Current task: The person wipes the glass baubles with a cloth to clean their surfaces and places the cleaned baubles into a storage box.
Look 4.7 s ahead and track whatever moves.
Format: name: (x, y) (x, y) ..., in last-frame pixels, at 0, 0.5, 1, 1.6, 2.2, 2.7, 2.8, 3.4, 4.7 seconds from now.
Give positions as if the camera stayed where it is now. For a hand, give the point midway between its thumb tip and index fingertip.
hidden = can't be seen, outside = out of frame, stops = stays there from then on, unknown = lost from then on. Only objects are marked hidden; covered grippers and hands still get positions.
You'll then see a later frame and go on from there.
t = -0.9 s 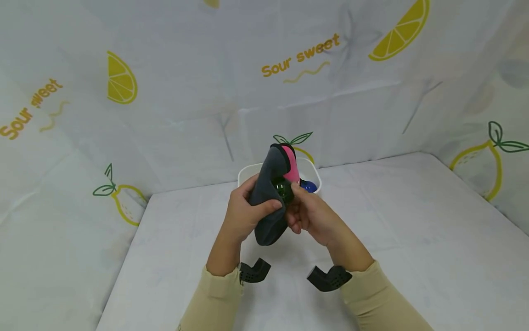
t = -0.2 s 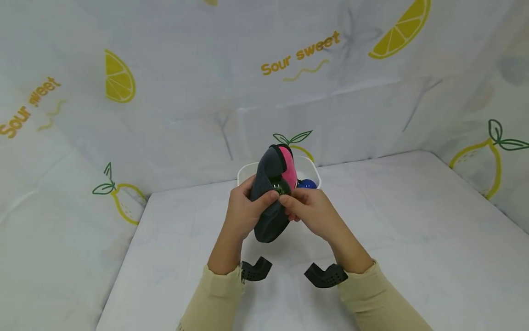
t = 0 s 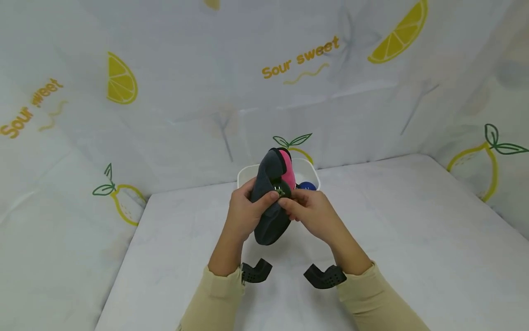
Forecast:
right hand: (287, 202) (284, 201) (282, 202) (287, 198) (295, 196) (293, 198) (291, 198) (288, 194) (290, 193)

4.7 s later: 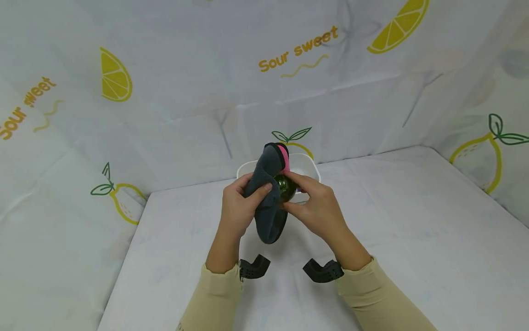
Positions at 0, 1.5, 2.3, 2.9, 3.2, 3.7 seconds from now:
gray and pink cleaning cloth: (267, 191) (269, 190) (267, 191) (228, 178) (208, 179) (212, 195)
green glass bauble: (284, 188) (285, 190) (286, 183) (283, 184) (274, 183) (262, 184)
left hand: (275, 181) (276, 180) (272, 178) (227, 167) (208, 174) (210, 200)
right hand: (289, 189) (287, 193) (293, 185) (289, 184) (279, 183) (266, 184)

